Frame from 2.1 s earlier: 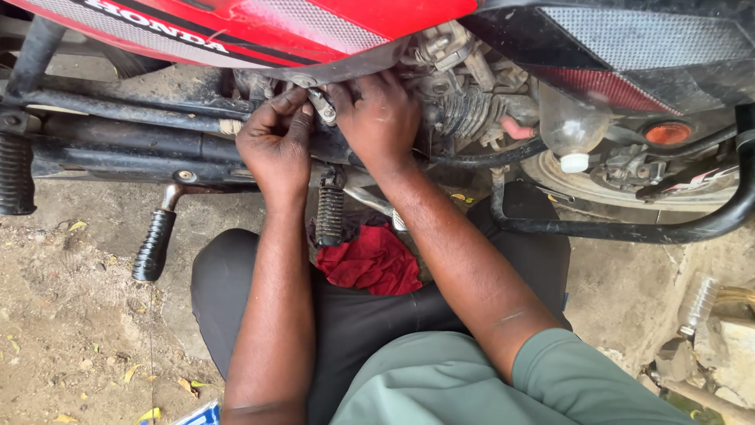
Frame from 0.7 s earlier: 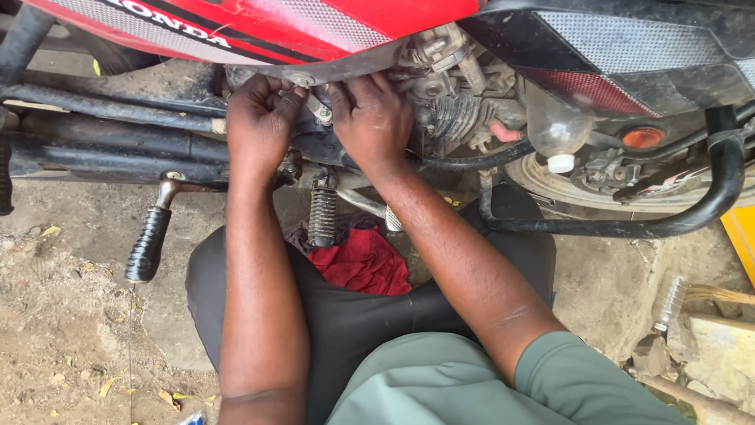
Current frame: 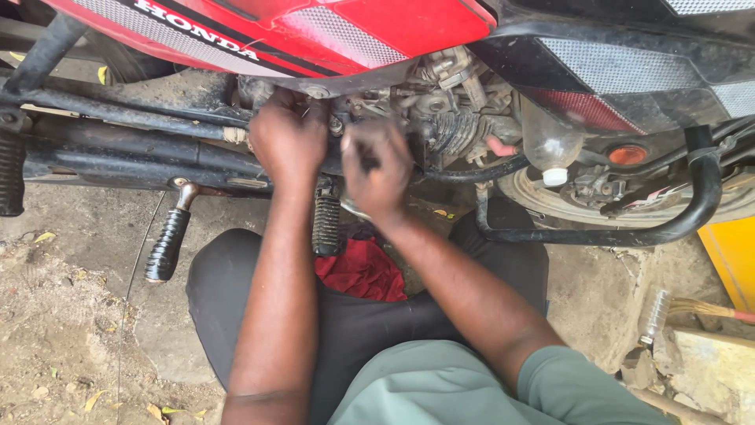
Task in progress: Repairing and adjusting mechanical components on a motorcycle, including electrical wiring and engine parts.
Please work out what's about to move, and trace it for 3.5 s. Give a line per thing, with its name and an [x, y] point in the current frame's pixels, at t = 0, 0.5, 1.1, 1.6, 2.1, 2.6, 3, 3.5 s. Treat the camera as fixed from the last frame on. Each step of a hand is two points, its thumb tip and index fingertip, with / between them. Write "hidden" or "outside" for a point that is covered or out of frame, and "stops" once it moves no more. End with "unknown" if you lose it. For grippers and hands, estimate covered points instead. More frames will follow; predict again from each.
small metal clutch lever arm: [334, 122] [334, 122] [335, 115] hidden hidden hidden [323, 117] [336, 88]
left hand: [322, 97]/[307, 100] [315, 97]/[312, 104] [317, 98]/[315, 101] [314, 101]/[312, 104] [319, 90]/[310, 105] [318, 92]/[317, 96] [325, 94]/[326, 83] [339, 76]/[334, 73]
right hand: [347, 140]/[350, 135] [316, 154]/[326, 137] [320, 139]/[320, 120] [325, 128]/[329, 121] [325, 120]/[329, 109] [327, 112]/[332, 104] [333, 106]/[341, 97] [344, 93]/[359, 97]

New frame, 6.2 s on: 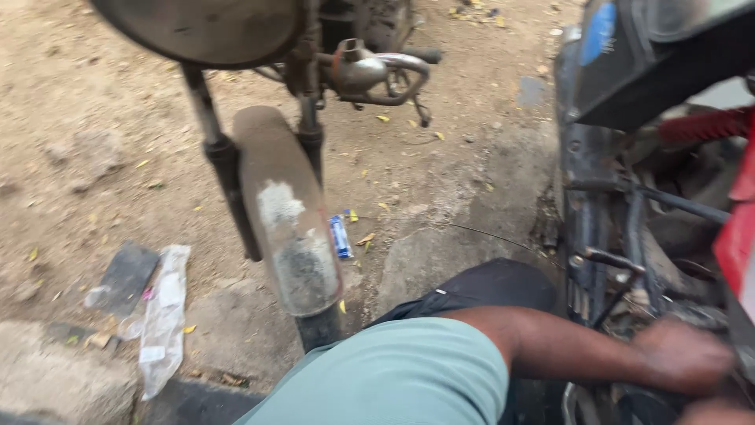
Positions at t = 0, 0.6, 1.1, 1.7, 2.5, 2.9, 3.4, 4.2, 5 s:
thin steel cable: hidden hidden [724, 341] [717, 337] [719, 332] [725, 340] [708, 336] [653, 320] [663, 318]
small metal clutch lever arm: hidden hidden [720, 367] [740, 361] [729, 356] [741, 356] [730, 355] [725, 360] [716, 357]
left hand: [717, 375]/[709, 371] [700, 350]/[683, 345] [730, 355]/[728, 338] [721, 349]/[699, 335] [724, 339]/[715, 333] [714, 339]/[725, 341] [704, 333]/[711, 338] [697, 331]/[702, 333] [709, 337]/[692, 340]
right hand: [630, 387]/[636, 385] [722, 361]/[734, 375] outside [728, 367]/outside [710, 355]/outside [726, 352]/outside [727, 353]/[745, 359] [722, 360]/[730, 370] [731, 363]/[750, 371]

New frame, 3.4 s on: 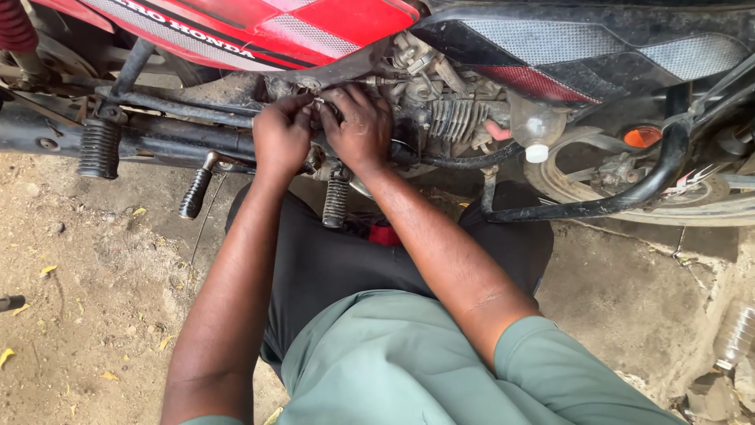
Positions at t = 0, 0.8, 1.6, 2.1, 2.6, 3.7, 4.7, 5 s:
thin steel cable: [309, 104] [300, 132] [297, 129] [300, 130] [311, 108] [303, 135] stops
left hand: [306, 109]/[312, 100] [309, 96]/[312, 90] [314, 94]/[318, 107] [317, 93]/[320, 102] [315, 88]/[316, 102] [315, 99]/[314, 109] stops
right hand: [321, 107]/[325, 96] [330, 108]/[339, 107] [333, 101]/[339, 87] [336, 89]/[344, 85] [324, 109]/[335, 94] [333, 107]/[341, 102] [333, 106]/[341, 97] [329, 107]/[338, 103]

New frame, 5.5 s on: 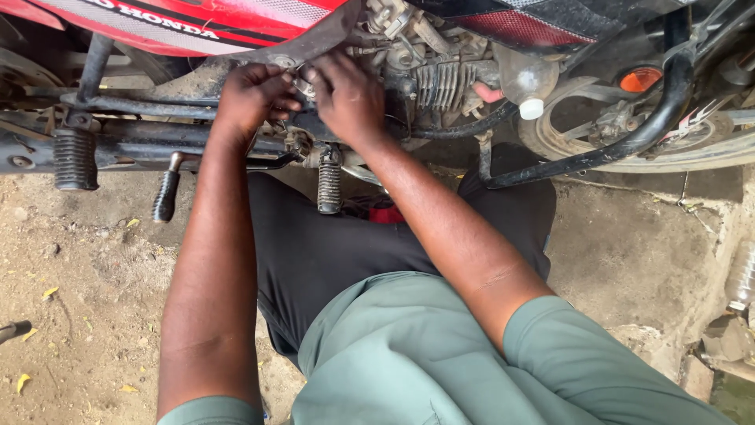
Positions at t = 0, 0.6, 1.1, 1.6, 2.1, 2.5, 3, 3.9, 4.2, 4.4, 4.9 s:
thin steel cable: [278, 100] [282, 88] [267, 105] [288, 94] [289, 102] [291, 106] [289, 96] [287, 91] [288, 92] [296, 96] [295, 94]
left hand: [285, 75]/[290, 78] [289, 92]/[289, 91] [210, 139]/[217, 130] [299, 90]/[297, 100] [306, 87]/[312, 93] [295, 112]/[302, 113] [274, 99]/[288, 112] [285, 93]/[288, 103] [290, 94]/[290, 102] [297, 97]/[293, 103] [299, 94]/[294, 102]
right hand: [309, 77]/[313, 66] [316, 70]/[320, 62] [319, 73]/[318, 65] [314, 80]/[325, 74] [324, 77]/[333, 70] [329, 69]/[336, 62] [311, 101]/[319, 86] [318, 98]/[313, 89] [331, 87]/[295, 80] [312, 93]/[304, 89] [318, 84]/[316, 82]

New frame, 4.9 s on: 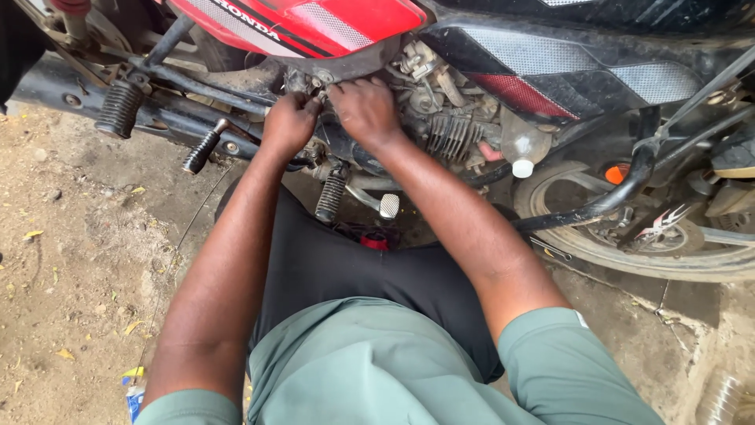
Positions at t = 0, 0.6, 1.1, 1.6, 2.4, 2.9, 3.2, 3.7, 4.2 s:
thin steel cable: [316, 102] [311, 95] [310, 98] [308, 95] [303, 98] [306, 98] [301, 95] [287, 91] [279, 107]
left hand: [319, 102]/[313, 109] [310, 98]/[310, 106] [317, 99]/[311, 110] [314, 100]/[310, 107] [309, 99]/[309, 106] [310, 100]/[310, 105] [308, 98]/[308, 110] [280, 77]/[287, 79] [205, 59]/[230, 67]
right hand: [338, 96]/[336, 95] [329, 104]/[325, 89] [326, 108]/[318, 91] [328, 119]/[320, 77] [320, 115]/[297, 87] [321, 118]/[296, 65] [316, 118]/[291, 64] [318, 112]/[312, 84] [315, 116]/[317, 91]

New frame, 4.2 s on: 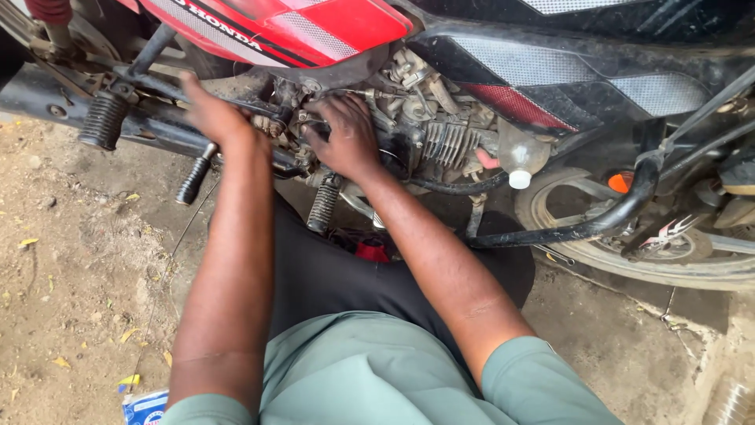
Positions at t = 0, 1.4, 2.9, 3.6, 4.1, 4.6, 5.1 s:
thin steel cable: [269, 118] [309, 109] [324, 102] [311, 91] [309, 89] [307, 85] [303, 85]
small metal clutch lever arm: [306, 116] [329, 112] stops
small metal cable clamp: hidden [383, 138] [344, 104] [334, 100] [334, 100] [346, 106] [340, 111]
left hand: [188, 71]/[215, 77] [307, 106]/[312, 117] [335, 110]/[334, 104] [333, 100]/[335, 105] [337, 106]/[338, 102] [327, 102]/[326, 102] [324, 98]/[332, 111]
right hand: [306, 129]/[308, 104] [380, 145]/[385, 130] [350, 107]/[352, 100] [339, 107]/[344, 101] [341, 105]/[346, 102] [352, 114]/[355, 101] [344, 109]/[341, 96]

